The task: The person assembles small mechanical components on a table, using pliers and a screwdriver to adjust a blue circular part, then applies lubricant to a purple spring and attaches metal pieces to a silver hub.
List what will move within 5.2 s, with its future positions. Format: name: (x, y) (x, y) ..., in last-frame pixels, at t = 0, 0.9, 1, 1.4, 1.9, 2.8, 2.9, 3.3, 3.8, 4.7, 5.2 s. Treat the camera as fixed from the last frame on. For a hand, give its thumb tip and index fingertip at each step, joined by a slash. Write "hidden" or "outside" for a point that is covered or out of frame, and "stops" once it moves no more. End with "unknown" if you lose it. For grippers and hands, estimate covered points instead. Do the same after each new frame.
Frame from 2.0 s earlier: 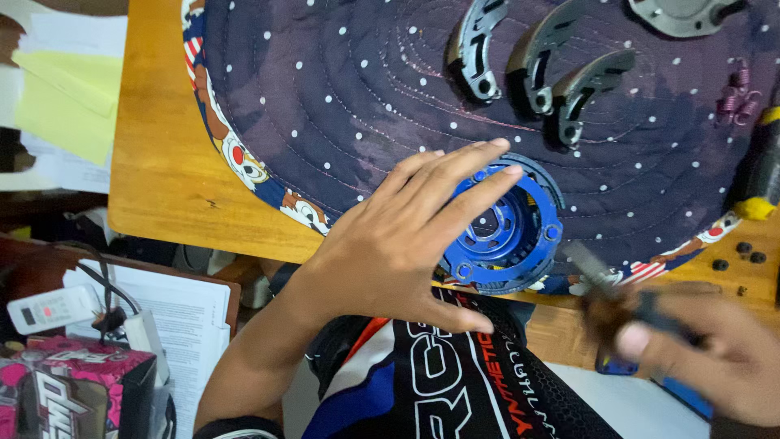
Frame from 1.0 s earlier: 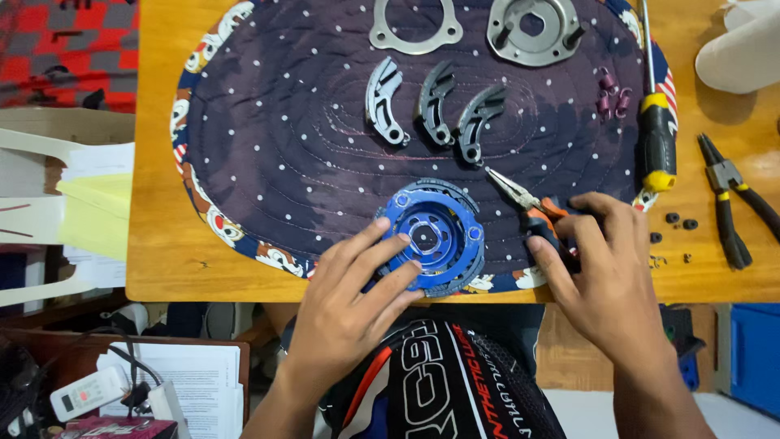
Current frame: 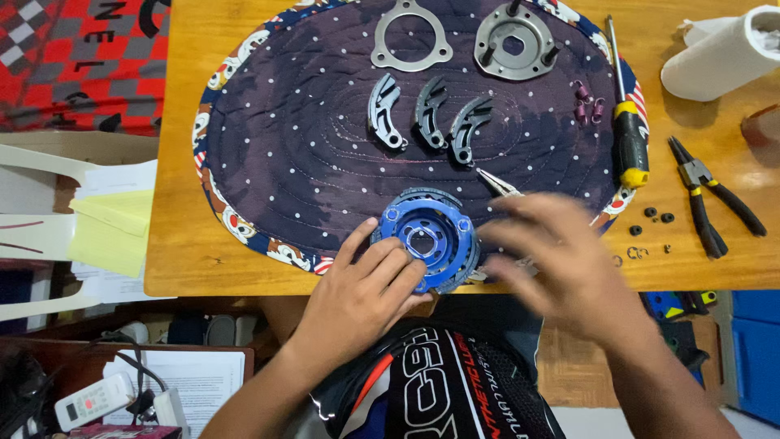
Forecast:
blue circular clutch assembly: (424, 240) (421, 240) (419, 238) (421, 239) (426, 233) (426, 231) (428, 229) (423, 226) (427, 224) (427, 243) (431, 236)
orange and black needle-nose pliers: (514, 199) (542, 212) (534, 207) (525, 223) (521, 271) (506, 255) (507, 253) (505, 256) (506, 253) (526, 262) (520, 248)
left hand: (427, 303)/(421, 268) (451, 299)/(427, 213) (454, 290)/(423, 203) (451, 292)/(424, 205) (458, 287)/(433, 205) (460, 295)/(443, 216) (457, 290)/(444, 226) (456, 261)/(458, 238) (458, 253)/(460, 242) (434, 313)/(409, 243) (436, 293)/(434, 226)
right hand: (490, 269)/(489, 232) (524, 240)/(555, 228) (521, 234)/(550, 226) (534, 259)/(545, 243) (542, 297)/(545, 283) (546, 275)/(532, 246) (551, 277)/(532, 245) (549, 281)/(535, 249) (539, 280)/(533, 242) (552, 289)/(550, 255) (561, 261)/(540, 234)

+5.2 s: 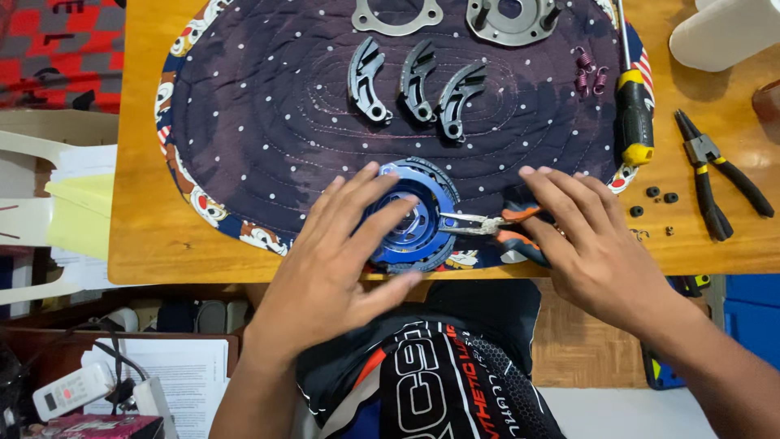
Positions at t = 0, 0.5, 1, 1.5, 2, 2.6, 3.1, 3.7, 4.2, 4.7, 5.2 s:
blue circular clutch assembly: (405, 216) (401, 213) (404, 209) (401, 226) (408, 223) (406, 215) (393, 236) (397, 237) (396, 218) (407, 239) (405, 245)
orange and black needle-nose pliers: (503, 228) (496, 227) (502, 211) (502, 242) (499, 244) (497, 241) (551, 174) (536, 164) stops
left hand: (412, 277)/(407, 204) (440, 231)/(439, 217) (442, 223)/(440, 190) (405, 251)/(390, 196) (432, 260)/(431, 231) (436, 246)/(439, 226) (418, 316)/(398, 262) (396, 277)/(385, 240) (348, 233)/(378, 208) (391, 291)/(357, 184) (388, 281)/(370, 174)
right hand: (549, 241)/(526, 213) (533, 250)/(518, 211) (535, 234)/(524, 198) (558, 266)/(527, 229) (553, 260)/(518, 225) (546, 267)/(524, 225) (527, 223)/(554, 180) (504, 243)/(530, 196) (452, 235)/(419, 210) (424, 297)/(448, 244) (397, 307)/(433, 251)

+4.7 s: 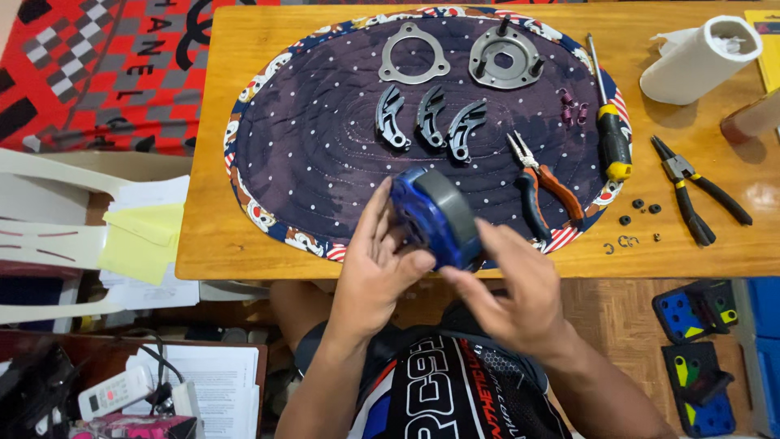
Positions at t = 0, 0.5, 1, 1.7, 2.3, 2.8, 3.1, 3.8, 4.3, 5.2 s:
blue circular clutch assembly: (435, 219) (434, 223) (424, 232) (442, 260) (440, 233) (461, 246) (445, 238) (442, 218) (410, 215) (388, 204)
yellow and black screwdriver: (607, 112) (607, 112) (607, 112) (607, 112) (607, 112) (607, 112) (607, 112) (607, 112) (611, 113) (593, 228)
left hand: (423, 255)/(392, 181) (421, 248)/(404, 173) (387, 256)/(436, 230) (388, 276)/(451, 239) (429, 264)/(426, 213) (452, 285)/(433, 226) (453, 269)/(428, 219) (403, 234)/(431, 213) (377, 203)/(395, 187) (351, 179)/(378, 178)
right hand: (448, 270)/(469, 220) (425, 275)/(457, 223) (435, 292)/(432, 232) (460, 235)/(459, 193) (476, 221)/(483, 186) (489, 226)/(506, 192) (471, 224)/(482, 200) (466, 204)/(470, 179) (587, 137)/(604, 125) (648, 262)/(624, 220)

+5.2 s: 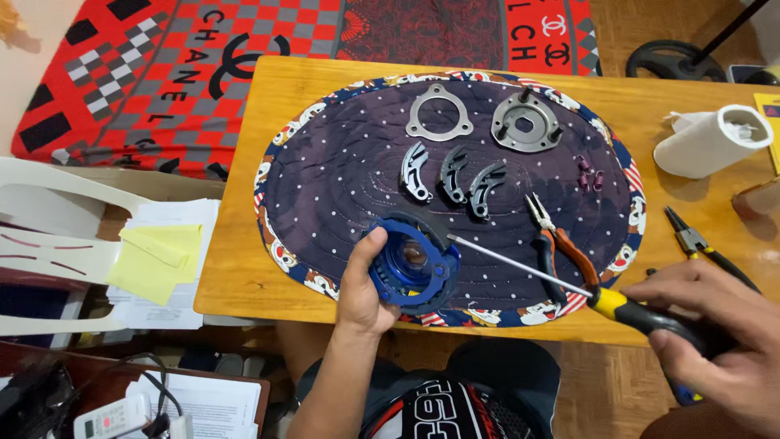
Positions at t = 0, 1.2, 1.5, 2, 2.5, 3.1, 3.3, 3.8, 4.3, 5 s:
blue circular clutch assembly: (409, 261) (410, 258) (405, 245) (407, 236) (393, 256) (372, 241) (374, 241) (369, 241) (361, 244) (405, 248)
yellow and black screwdriver: (606, 301) (579, 318) (631, 284) (505, 271) (500, 242) (540, 312) (529, 310) (502, 320) (504, 323) (492, 261)
left hand: (377, 234)/(402, 235) (383, 234)/(398, 227) (372, 230)/(388, 216) (356, 239)/(381, 221) (330, 246)/(402, 218) (332, 244)/(367, 192) (340, 246)/(363, 191) (344, 253)/(352, 194) (329, 253)/(343, 195) (346, 241)/(392, 205)
right hand: (660, 341)/(637, 297) (618, 349)/(604, 319) (670, 310)/(650, 279) (525, 284)/(490, 265) (522, 260)/(490, 244) (562, 330)/(553, 313) (551, 325)/(542, 314) (517, 346)/(510, 325) (527, 355)/(522, 333) (486, 284)/(476, 277)

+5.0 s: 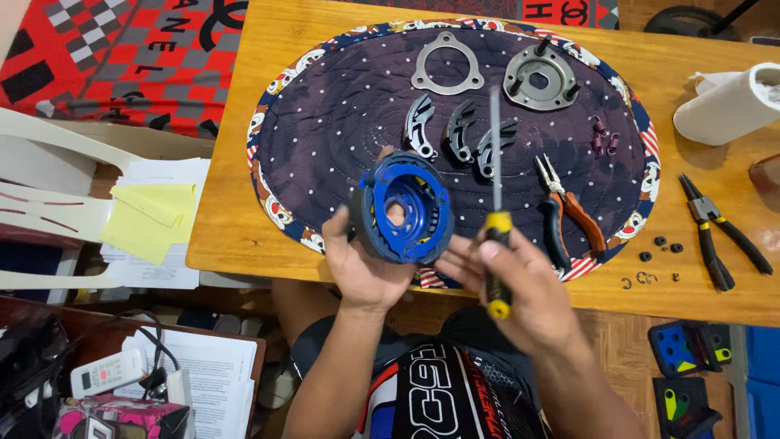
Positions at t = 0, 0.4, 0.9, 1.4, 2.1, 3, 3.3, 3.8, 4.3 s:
blue circular clutch assembly: (403, 209) (396, 214) (367, 190) (371, 191) (372, 198) (366, 202) (359, 200) (354, 214) (358, 223)
yellow and black screwdriver: (498, 222) (521, 187) (518, 267) (520, 286) (445, 320) (479, 319) (483, 314) (669, 210) (638, 204)
left hand: (339, 199)/(390, 162) (336, 200)/(371, 148) (308, 181)/(362, 134) (319, 195)/(347, 136) (331, 215)/(330, 154) (315, 214)/(333, 147) (305, 210)/(328, 142) (265, 205)/(329, 150) (267, 236)/(334, 160)
right hand: (489, 247)/(478, 241) (505, 209)/(491, 206) (525, 284)/(515, 263) (532, 302)/(526, 292) (453, 338)/(440, 316) (485, 340)/(468, 307) (493, 336)/(470, 307) (660, 224)/(677, 212) (635, 215)/(659, 204)

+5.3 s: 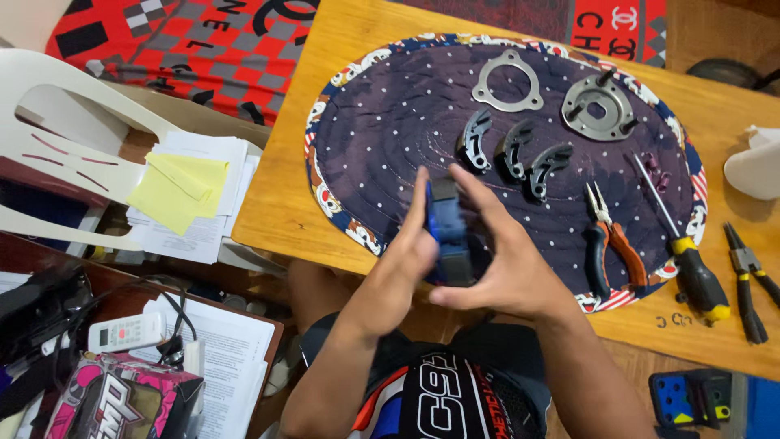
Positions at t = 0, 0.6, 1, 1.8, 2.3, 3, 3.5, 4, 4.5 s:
blue circular clutch assembly: (452, 232) (498, 253) (423, 165) (357, 100) (340, 106) stops
orange and black needle-nose pliers: (606, 227) (606, 227) (606, 227) (606, 227) (606, 227) (606, 227) (606, 227) (607, 216) (630, 218)
silver hub plate with three posts: (597, 109) (597, 109) (597, 109) (597, 109) (597, 109) (574, 109) (473, 248) (470, 242) (470, 242)
left hand: (430, 235)/(424, 168) (473, 323)/(461, 257) (362, 204)/(362, 178) (361, 173)/(323, 96) (356, 172)/(346, 132) (459, 228)/(454, 189) (467, 295)/(461, 196) (452, 277)/(450, 202) (498, 256)/(510, 220)
right hand: (435, 299)/(455, 168) (597, 257)/(479, 189) (410, 234)/(418, 106) (339, 154)/(347, 42) (534, 166)/(555, 126) (567, 141)/(577, 62) (469, 287)/(485, 179) (576, 239)/(610, 218) (619, 234)/(645, 239)

